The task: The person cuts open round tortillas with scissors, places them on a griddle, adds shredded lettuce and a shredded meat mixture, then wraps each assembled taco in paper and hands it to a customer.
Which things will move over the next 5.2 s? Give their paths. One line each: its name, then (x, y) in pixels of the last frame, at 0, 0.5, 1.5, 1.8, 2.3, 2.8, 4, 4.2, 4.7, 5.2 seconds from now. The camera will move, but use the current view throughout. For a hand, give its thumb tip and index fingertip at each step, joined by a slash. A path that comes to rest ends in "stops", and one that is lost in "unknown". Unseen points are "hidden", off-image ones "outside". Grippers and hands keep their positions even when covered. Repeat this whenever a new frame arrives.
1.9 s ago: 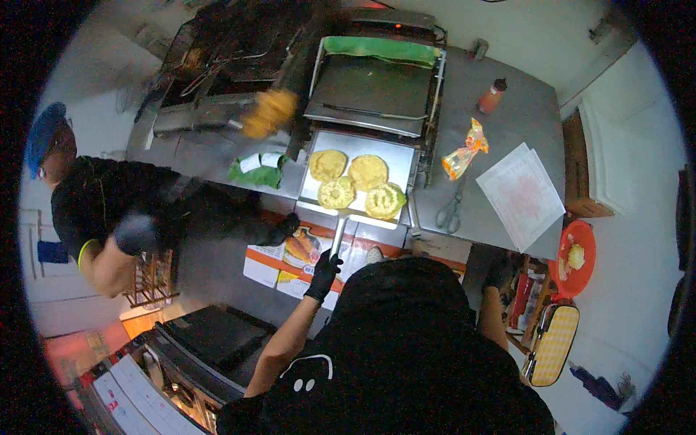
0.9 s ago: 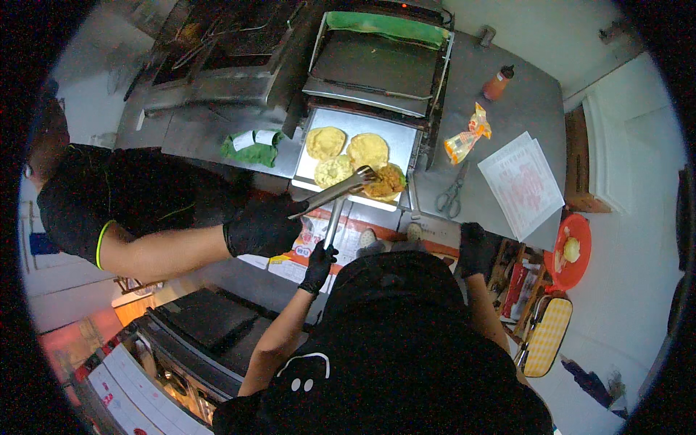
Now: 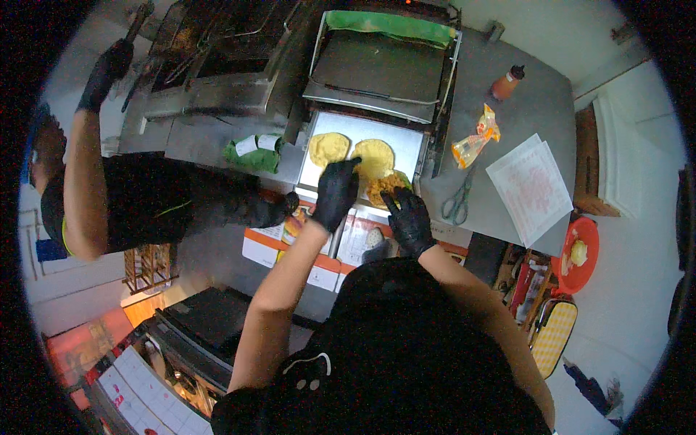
golden top bun: (374, 157) (379, 159) (386, 187) (390, 186) (414, 178) (528, 192) (537, 196) (538, 191) (540, 190) (537, 183)
bottom bun with lettuce and sauce: (391, 187) (391, 187) (398, 198) (402, 197) (414, 202) (518, 214) hidden hidden hidden hidden
fried chicken fillet: (385, 190) (385, 192) (383, 195) (387, 195) (405, 194) (512, 209) hidden hidden hidden hidden
left hand: (354, 178)/(359, 163) (372, 152)/(367, 146) (381, 218)/(382, 200) (378, 209)/(374, 191) (405, 198)/(394, 173) (520, 196)/(513, 181) (543, 199)/(534, 195) (544, 192)/(535, 184) (541, 190)/(545, 170) (536, 189)/(539, 178)
right hand: (395, 215)/(387, 193) (390, 212)/(387, 198) (380, 191)/(393, 183) (385, 185)/(391, 177) (420, 169)/(408, 164) (535, 209)/(545, 180) (545, 207)/(552, 192) (543, 200)/(551, 189) (527, 247)/(528, 233) (552, 190)/(553, 184)

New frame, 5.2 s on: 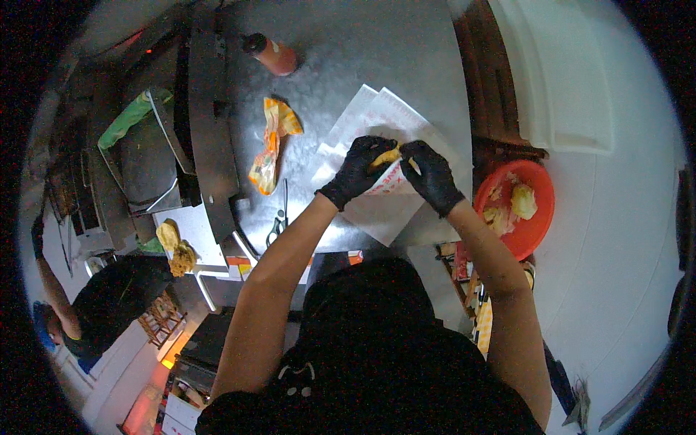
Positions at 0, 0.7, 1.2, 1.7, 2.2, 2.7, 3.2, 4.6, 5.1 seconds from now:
red-printed white wrapping paper: (391, 163) (384, 167) (369, 161) (376, 160) (287, 247) (185, 295) (167, 305) (197, 380) (216, 409)
left hand: (390, 165)/(393, 147) (364, 140)/(370, 132) (389, 187)/(390, 176) (357, 168)/(361, 155) (259, 280)/(256, 246) (170, 312)/(172, 297) (158, 328)/(163, 313) (183, 389)/(180, 378) (210, 422)/(207, 409)
right hand: (406, 166)/(406, 155) (384, 191)/(381, 150) (381, 176)/(376, 137) (368, 150)/(363, 150) (261, 266)/(263, 236) (188, 337)/(188, 302) (180, 334)/(176, 323) (184, 374)/(182, 389) (202, 411)/(206, 419)

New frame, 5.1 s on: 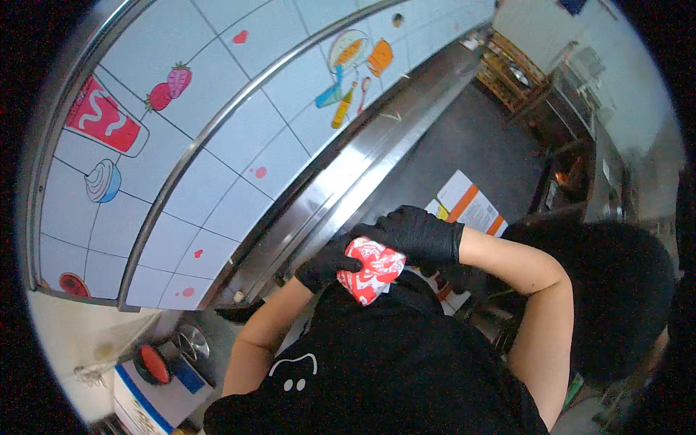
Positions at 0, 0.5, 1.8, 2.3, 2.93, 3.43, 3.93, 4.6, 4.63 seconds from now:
red-printed white wrapping paper: (371, 270) (408, 193) outside hidden hidden hidden hidden hidden hidden
tile-patterned warmer door with food stickers: (272, 147) (272, 147) outside outside (279, 187) hidden hidden hidden hidden
griddle press lid with green strip: (543, 415) (543, 415) (543, 415) (543, 415) (543, 415) (543, 415) outside stops
steel bun tray with handle: (510, 395) (510, 395) (510, 395) (510, 395) (510, 395) (494, 433) (495, 424) outside outside
left hand: (363, 268)/(378, 236) (413, 199)/(373, 161) outside (419, 26)/(414, 20) (549, 332)/(541, 346) (582, 395)/(577, 406) outside outside outside
right hand: (392, 252)/(363, 231) (405, 192)/(390, 187) unknown

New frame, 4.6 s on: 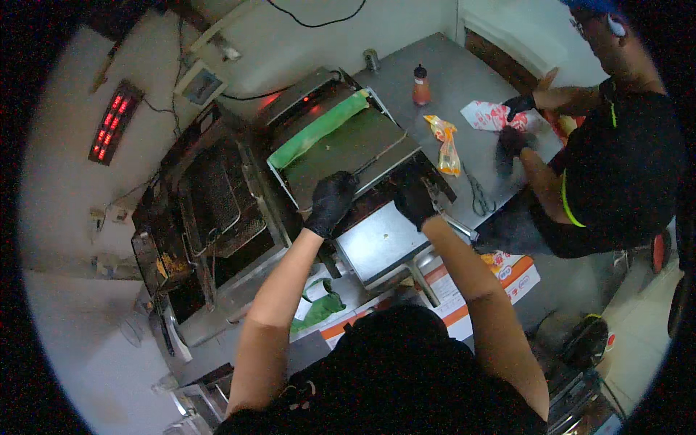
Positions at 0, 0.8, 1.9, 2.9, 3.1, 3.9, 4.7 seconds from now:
griddle press lid with green strip: (341, 150) (339, 138) (343, 129) (347, 139) (344, 151) (339, 165) (339, 165)
left hand: (355, 182)/(350, 182) (326, 159)/(329, 160) (331, 154)/(334, 151) (354, 178)/(353, 176) (362, 190)/(359, 190) (335, 415)/(342, 412) (308, 417)/(317, 410)
right hand: (395, 190)/(391, 171) (361, 138)/(358, 128) (308, 147)/(308, 138) (378, 290)/(379, 284) (399, 328)/(401, 323) (347, 351)/(347, 344) (346, 367)/(346, 362)

